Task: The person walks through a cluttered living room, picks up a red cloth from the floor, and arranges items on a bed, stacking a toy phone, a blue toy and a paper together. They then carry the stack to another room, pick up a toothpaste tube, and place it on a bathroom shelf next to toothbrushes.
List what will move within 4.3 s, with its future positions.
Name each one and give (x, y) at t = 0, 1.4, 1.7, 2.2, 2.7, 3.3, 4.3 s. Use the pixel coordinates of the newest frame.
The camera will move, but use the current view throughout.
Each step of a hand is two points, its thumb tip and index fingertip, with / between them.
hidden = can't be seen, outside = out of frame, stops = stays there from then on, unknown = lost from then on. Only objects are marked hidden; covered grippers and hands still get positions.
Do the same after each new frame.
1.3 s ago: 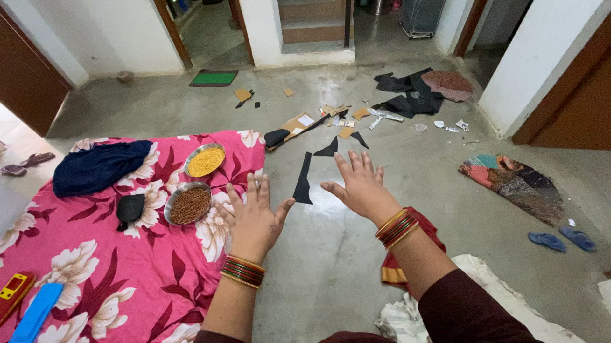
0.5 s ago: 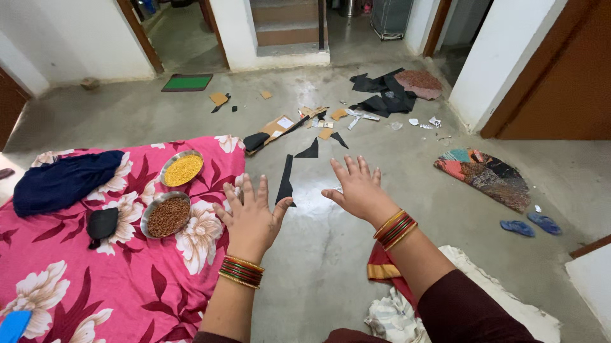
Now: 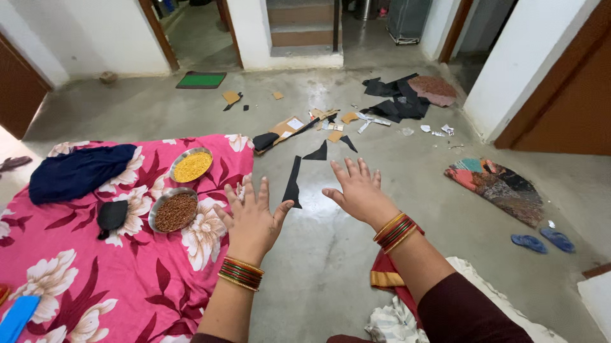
left hand: (291, 203)/(263, 178) (281, 232)/(236, 216) (246, 297)/(189, 294) outside outside outside (424, 178)/(378, 168)
right hand: (325, 193)/(334, 163) (303, 195)/(297, 169) (267, 237)/(256, 208) (217, 338)/(190, 308) outside outside (441, 141)/(428, 112)

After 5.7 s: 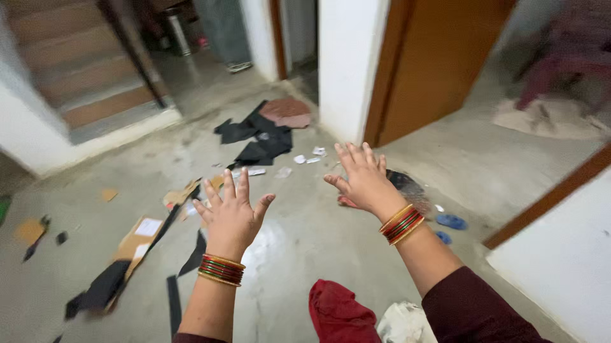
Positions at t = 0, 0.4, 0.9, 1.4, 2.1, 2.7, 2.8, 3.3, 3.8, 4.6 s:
left hand: (273, 197)/(244, 170) (322, 217)/(299, 181) (333, 320)/(317, 260) outside/(236, 278) outside outside outside unknown
right hand: (327, 181)/(339, 146) (370, 213)/(394, 178) (395, 334)/(433, 291) outside/(342, 326) outside outside unknown

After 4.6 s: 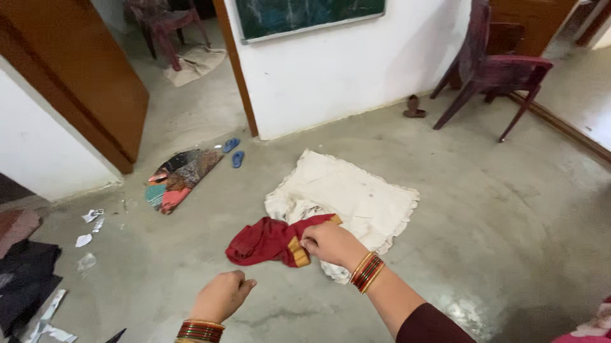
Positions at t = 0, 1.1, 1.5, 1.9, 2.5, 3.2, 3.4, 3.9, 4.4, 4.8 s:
left hand: (255, 282)/(240, 289) (95, 325)/outside (82, 281)/(71, 297) (100, 222)/(90, 235) (85, 165)/(78, 170) (100, 118)/(100, 122) (105, 96)/(106, 98) (121, 75)/(118, 79) (124, 42)/(124, 46) (130, 25)/(130, 30)
right hand: (304, 244)/(308, 243) (116, 265)/(122, 262) (89, 228)/(94, 227) (112, 182)/(116, 182) (101, 129)/(104, 130) (123, 94)/(126, 95) (129, 75)/(132, 77) (137, 44)/(140, 48) (137, 18)/(141, 21) (146, 9)/(149, 12)

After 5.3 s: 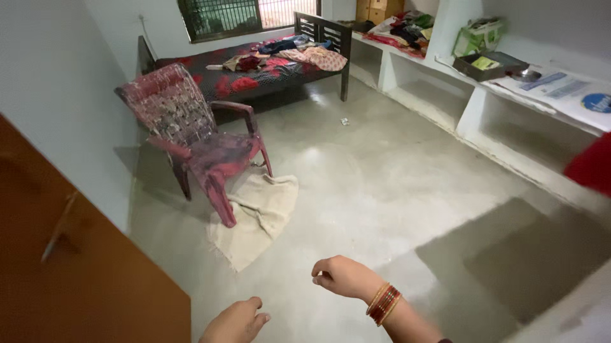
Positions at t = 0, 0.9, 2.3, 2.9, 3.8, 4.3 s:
left hand: (265, 318)/(255, 315) (265, 183)/(259, 183) (294, 170)/(293, 169) (319, 188)/(321, 186) (305, 295)/(313, 285) outside
right hand: (318, 281)/(319, 279) (298, 170)/(300, 172) (326, 168)/(330, 171) (346, 198)/(351, 202) (327, 339)/outside outside

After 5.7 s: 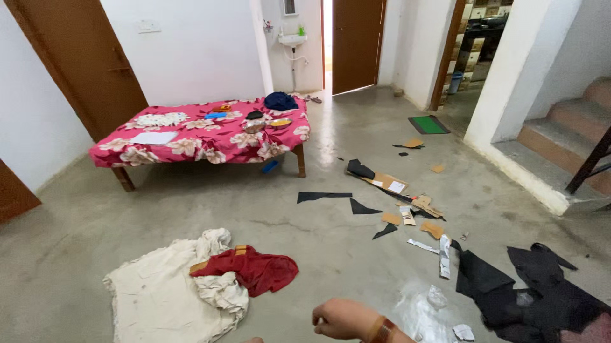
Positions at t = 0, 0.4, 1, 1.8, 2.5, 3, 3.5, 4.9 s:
right hand: (320, 329)/(319, 323) (292, 281)/(293, 279) (275, 276)/(274, 274) (273, 266)/(271, 265) (235, 212)/(236, 216) (238, 179)/(239, 183) (240, 143)/(240, 146) (216, 119)/(217, 122)

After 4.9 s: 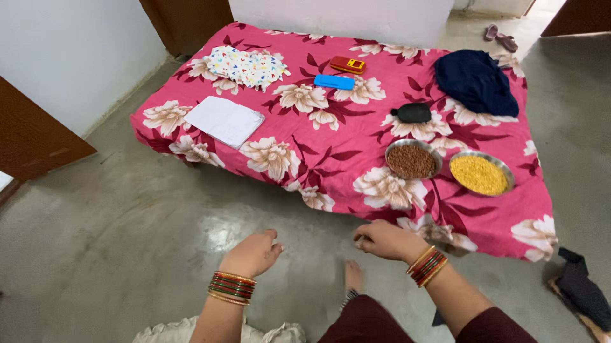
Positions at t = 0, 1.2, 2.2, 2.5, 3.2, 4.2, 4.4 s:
white paper notebook: (224, 121) (224, 121) (224, 121) (224, 123) (239, 123) (246, 145) (246, 146)
left hand: (282, 248)/(274, 242) (229, 131)/(222, 134) (221, 142)/(213, 150) (227, 143)/(222, 150) (213, 140)/(222, 145) (222, 150)/(226, 153) (221, 152)/(227, 155)
right hand: (360, 246)/(357, 241) (298, 112)/(297, 112) (261, 106)/(262, 106) (261, 119)/(262, 111) (269, 103)/(269, 108) (246, 122)/(244, 123) (236, 120)/(231, 117)

